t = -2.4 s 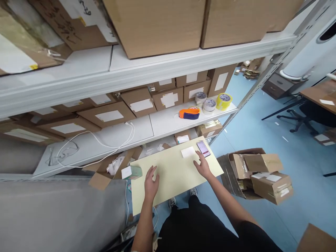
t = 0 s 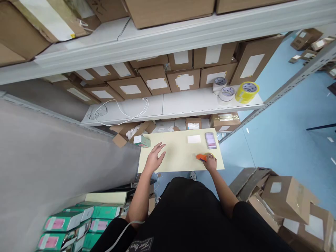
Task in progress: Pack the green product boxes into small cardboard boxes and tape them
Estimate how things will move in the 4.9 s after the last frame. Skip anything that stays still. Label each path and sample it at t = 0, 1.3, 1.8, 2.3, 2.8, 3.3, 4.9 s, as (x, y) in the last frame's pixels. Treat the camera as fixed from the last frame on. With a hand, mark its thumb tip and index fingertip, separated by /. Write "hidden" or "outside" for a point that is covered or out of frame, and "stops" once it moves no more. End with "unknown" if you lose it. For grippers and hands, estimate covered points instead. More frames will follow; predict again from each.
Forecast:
small cardboard box with white labels: hidden outside outside outside outside outside (132, 184)
left hand: (165, 152)/(166, 145) outside outside outside outside outside (111, 217)/(116, 201)
right hand: (206, 161)/(205, 156) (83, 230)/(74, 221) outside outside outside outside (153, 193)/(154, 181)

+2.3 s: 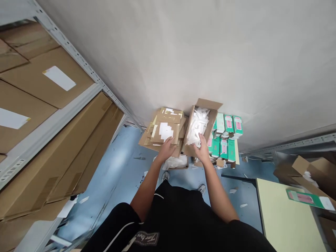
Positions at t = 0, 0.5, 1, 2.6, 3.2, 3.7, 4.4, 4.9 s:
small cardboard box with white labels: (166, 130) (165, 133) (163, 135) (312, 211) (309, 221) outside (321, 246) (324, 239)
left hand: (175, 145)/(175, 137) (156, 141)/(155, 137) (152, 141)/(153, 139) (290, 192)/(286, 185) (305, 226)/(303, 219) outside/(335, 223) (330, 231)/(316, 215) (323, 229)/(322, 221)
right hand: (194, 143)/(198, 132) (171, 144)/(173, 134) (169, 145)/(173, 138) (317, 251)/(321, 247) (292, 232)/(302, 233) outside outside outside

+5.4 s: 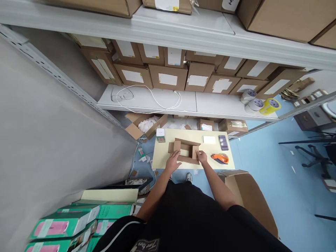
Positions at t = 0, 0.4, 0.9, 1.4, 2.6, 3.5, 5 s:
orange and blue tape dispenser: (220, 158) (220, 158) (220, 158) (220, 158) (218, 156) (205, 146) (201, 148)
small cardboard box with white labels: (186, 151) (186, 150) (188, 149) (188, 151) (191, 149) (194, 148) (203, 149)
left hand: (180, 163)/(180, 151) (178, 156)/(180, 151) (182, 153)/(179, 142) (182, 149)/(185, 141) (189, 156)/(185, 145) (189, 154)/(190, 144) (200, 144)/(199, 143)
right hand: (196, 150)/(197, 152) (198, 153)/(198, 152) (195, 152)/(197, 151) (196, 151)/(203, 147) (220, 162)/(219, 158) (206, 150)/(204, 145) (203, 153)/(201, 147)

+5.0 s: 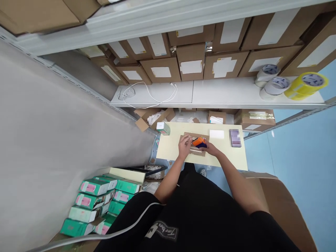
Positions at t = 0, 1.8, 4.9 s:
orange and blue tape dispenser: (200, 143) (193, 139) (225, 144)
left hand: (190, 139)/(192, 138) (182, 140)/(179, 137) (186, 145)/(187, 132)
right hand: (199, 149)/(199, 141) (191, 139)/(196, 141) (222, 145)/(231, 144)

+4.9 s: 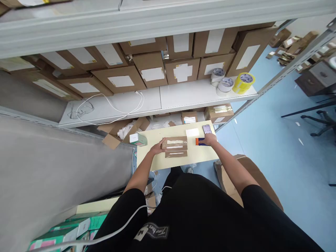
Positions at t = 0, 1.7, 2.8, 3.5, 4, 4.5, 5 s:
orange and blue tape dispenser: (202, 141) (204, 148) stops
small cardboard box with white labels: (175, 147) (172, 141) (176, 141) (175, 142) (174, 141) (171, 143) (169, 143)
left hand: (167, 152)/(165, 139) (160, 141)/(156, 139) (169, 143)/(167, 139) (173, 150)/(169, 148) (171, 150)/(168, 150) (167, 149)/(165, 150) (166, 154)/(165, 153)

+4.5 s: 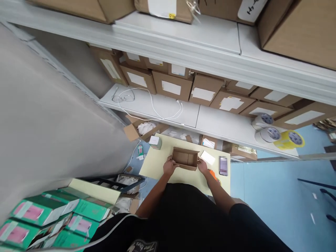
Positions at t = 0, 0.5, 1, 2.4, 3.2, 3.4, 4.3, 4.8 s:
small cardboard box with white labels: (185, 159) (184, 160) (175, 181) outside outside outside outside (174, 205)
small white packet: hidden hidden hidden hidden outside outside outside (175, 207)
left hand: (178, 164)/(176, 164) (177, 169)/(177, 168) (167, 195)/(165, 195) outside outside outside outside (166, 217)/(165, 218)
right hand: (198, 160)/(196, 157) (194, 165)/(197, 155) (191, 181)/(188, 170) outside outside outside outside (186, 200)/(183, 188)

